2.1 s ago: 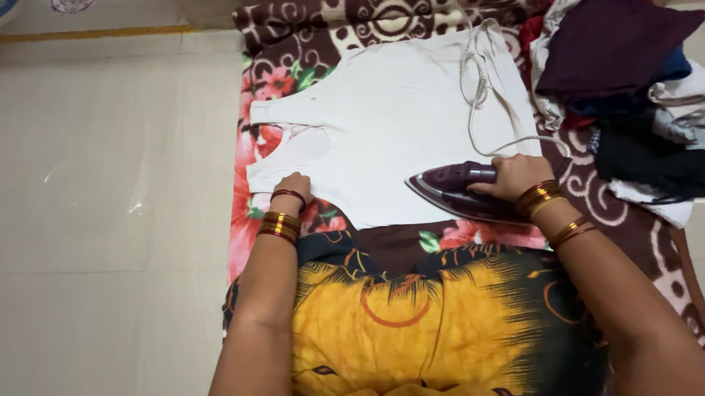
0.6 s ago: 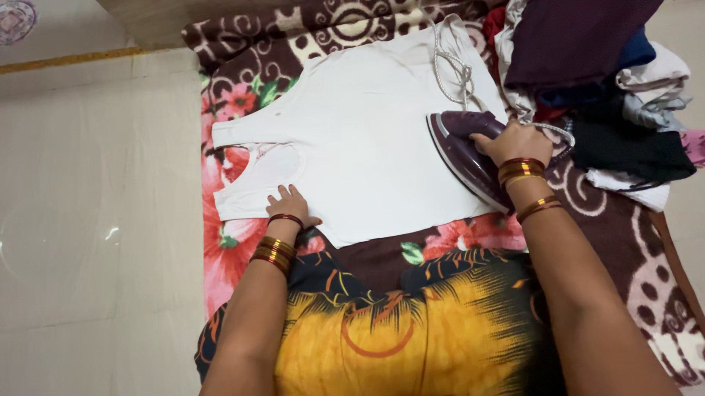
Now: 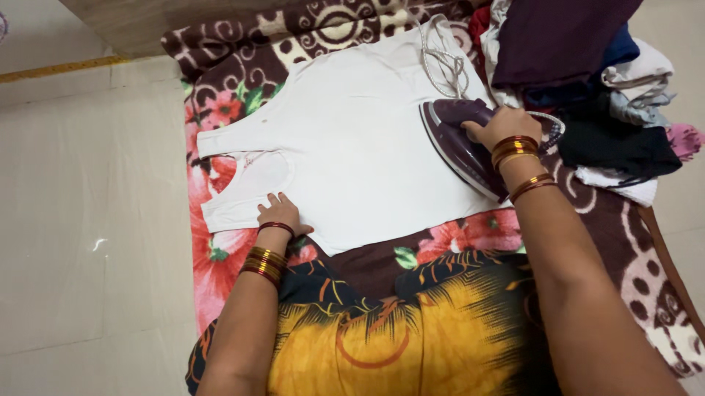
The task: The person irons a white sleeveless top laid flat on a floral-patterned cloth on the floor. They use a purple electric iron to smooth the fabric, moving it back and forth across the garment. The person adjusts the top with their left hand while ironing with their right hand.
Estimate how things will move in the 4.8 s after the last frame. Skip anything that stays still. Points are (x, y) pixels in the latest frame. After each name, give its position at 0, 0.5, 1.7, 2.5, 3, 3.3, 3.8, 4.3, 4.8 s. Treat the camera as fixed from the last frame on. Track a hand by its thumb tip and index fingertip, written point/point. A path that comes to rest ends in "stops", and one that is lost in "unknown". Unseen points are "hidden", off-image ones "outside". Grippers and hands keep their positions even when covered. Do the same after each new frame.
purple electric iron: (468, 141) (492, 181) (480, 137) (473, 94) (469, 76) (468, 79) (467, 115) (451, 129) (436, 93)
right hand: (461, 129)/(503, 128) (487, 173)/(518, 156) (476, 118)/(513, 127) (471, 69)/(503, 81) (468, 46)/(495, 60) (466, 50)/(494, 58) (463, 97)/(494, 92) (446, 120)/(473, 104) (427, 77)/(463, 74)

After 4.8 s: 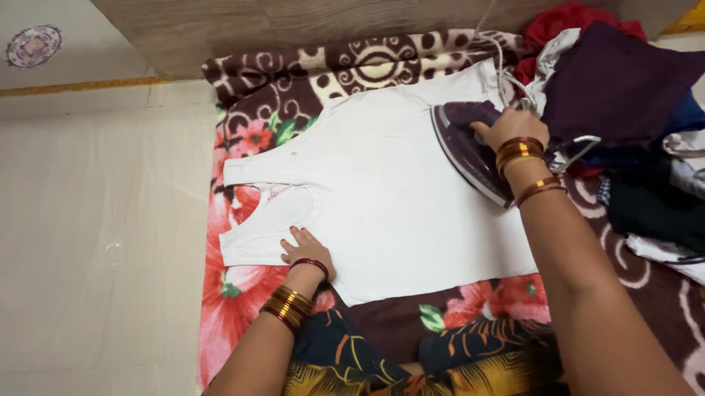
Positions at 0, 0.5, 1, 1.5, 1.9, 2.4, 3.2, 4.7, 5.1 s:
purple electric iron: (477, 145) (476, 100) (487, 106) (523, 168) (548, 234) (604, 280) (690, 242) outside outside
left hand: (324, 268)/(299, 229) (323, 271)/(297, 232) (322, 269)/(297, 231) (322, 263)/(296, 228) (331, 273)/(297, 227) (327, 268)/(301, 227) (326, 269)/(300, 230) (325, 270)/(302, 237) (337, 269)/(318, 261)
right hand: (469, 128)/(507, 129) (480, 85)/(512, 87) (488, 89)/(515, 94) (514, 134)/(543, 144) (524, 188)/(556, 185) (546, 219)/(575, 200) (631, 217)/(661, 212) (635, 296)/(650, 309) (543, 244)/(540, 251)

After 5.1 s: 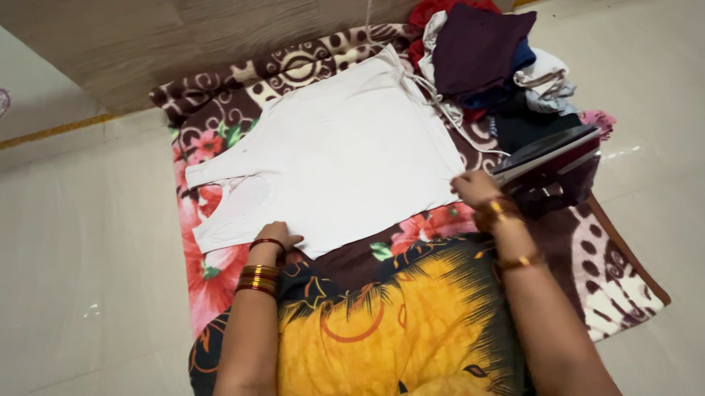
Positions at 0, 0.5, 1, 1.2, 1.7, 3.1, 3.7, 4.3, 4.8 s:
white sleeveless top: (333, 160) (331, 165) (329, 166) (331, 165) (334, 147) (352, 131) (346, 217) (340, 188) (330, 173)
left hand: (300, 240)/(284, 238) (311, 243)/(297, 232) (335, 266)/(312, 234) (327, 257)/(315, 237) (282, 213)/(280, 212) (97, 59)/(104, 74) (243, 161)/(236, 170) (249, 129)/(234, 124) (231, 211)/(214, 209)
right hand: (454, 181)/(456, 189) (448, 185)/(466, 178) (455, 177)/(462, 179) (451, 164)/(454, 163) (458, 155)/(460, 149) outside (405, 109)/(404, 110) (397, 93)/(408, 76) (424, 207)/(438, 194)

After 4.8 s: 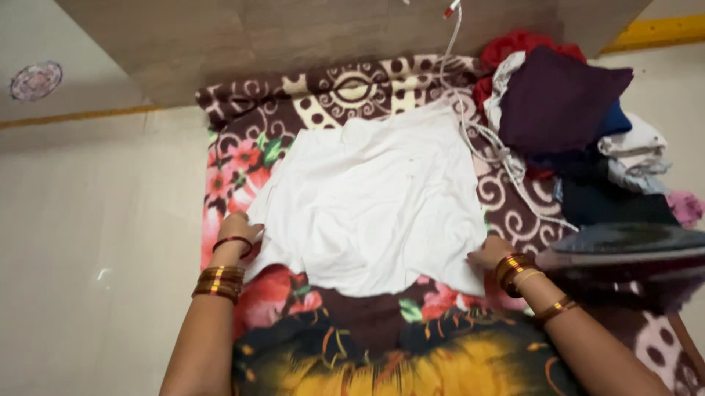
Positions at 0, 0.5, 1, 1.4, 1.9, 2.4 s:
left hand: (262, 226)/(246, 220) (254, 246)/(248, 250) (232, 265)/(228, 258) (217, 265)/(215, 262) (258, 218)/(238, 219) (208, 183)/(204, 186)
right hand: (469, 256)/(485, 244) (475, 267)/(485, 260) (505, 262)/(506, 261) (506, 263)/(509, 264) (435, 241)/(444, 234) (437, 242)/(446, 235)

